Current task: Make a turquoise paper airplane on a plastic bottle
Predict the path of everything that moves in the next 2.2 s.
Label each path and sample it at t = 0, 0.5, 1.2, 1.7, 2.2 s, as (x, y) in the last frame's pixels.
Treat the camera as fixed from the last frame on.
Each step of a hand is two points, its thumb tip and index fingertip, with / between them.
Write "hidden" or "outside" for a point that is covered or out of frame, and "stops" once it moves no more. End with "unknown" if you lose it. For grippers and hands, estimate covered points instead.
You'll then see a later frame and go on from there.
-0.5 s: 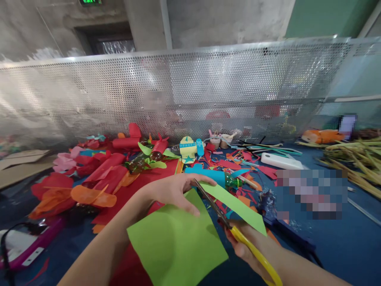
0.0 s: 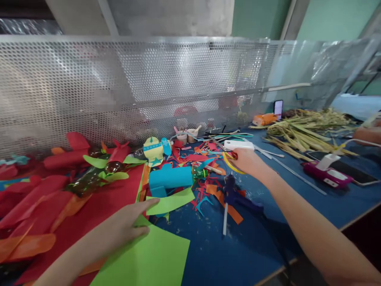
yellow-handled scissors: (229, 160) (219, 162) stops
large green paper sheet: (150, 257) (156, 226) stops
green paper strip: (171, 202) (186, 203) (210, 234) (211, 224) (211, 224)
white pen: hidden hidden (212, 168) (222, 148) (210, 154)
left hand: (148, 228)/(158, 201) (174, 224)/(178, 214) (222, 273)/(214, 244) (216, 251)/(213, 236) unknown
right hand: (223, 158)/(229, 160) (215, 160)/(215, 155) (213, 167)/(213, 163) (227, 134)/(233, 146) (222, 146)/(224, 155)

